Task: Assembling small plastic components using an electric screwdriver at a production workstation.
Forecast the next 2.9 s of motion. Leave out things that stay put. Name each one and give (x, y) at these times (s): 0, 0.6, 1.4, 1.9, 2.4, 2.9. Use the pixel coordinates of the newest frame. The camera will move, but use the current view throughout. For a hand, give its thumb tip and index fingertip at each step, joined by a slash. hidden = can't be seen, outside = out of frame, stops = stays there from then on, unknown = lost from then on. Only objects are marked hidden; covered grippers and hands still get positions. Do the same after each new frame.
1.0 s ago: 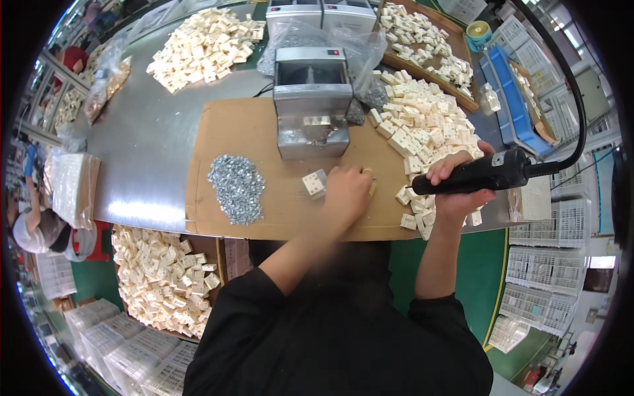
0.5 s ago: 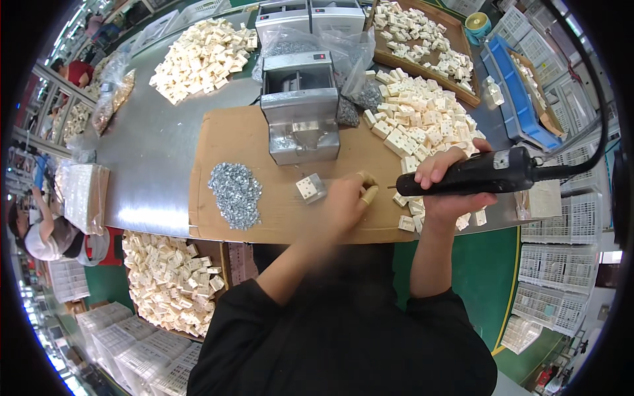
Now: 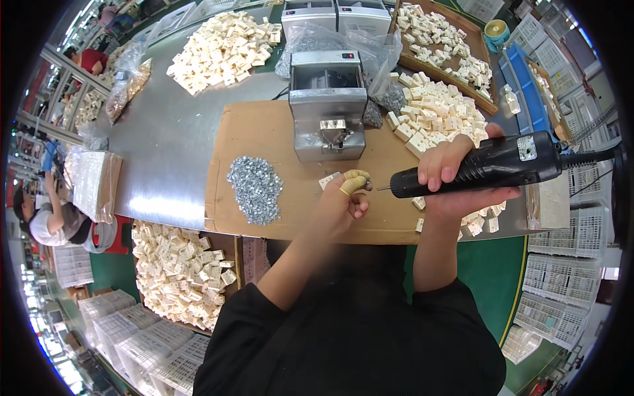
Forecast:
black electric screwdriver: (479, 166) (470, 158) (406, 129) (377, 130) (374, 134) (372, 138)
left hand: (363, 177)/(367, 175) (366, 185)/(368, 179) (333, 182)/(336, 170) (328, 184)/(329, 166) (331, 185)/(329, 167) (341, 195)/(332, 170)
right hand: (523, 206)/(490, 119) (516, 193)/(479, 111) (447, 150)/(393, 90) (392, 150)/(366, 104) (382, 157)/(364, 109) (375, 162)/(362, 112)

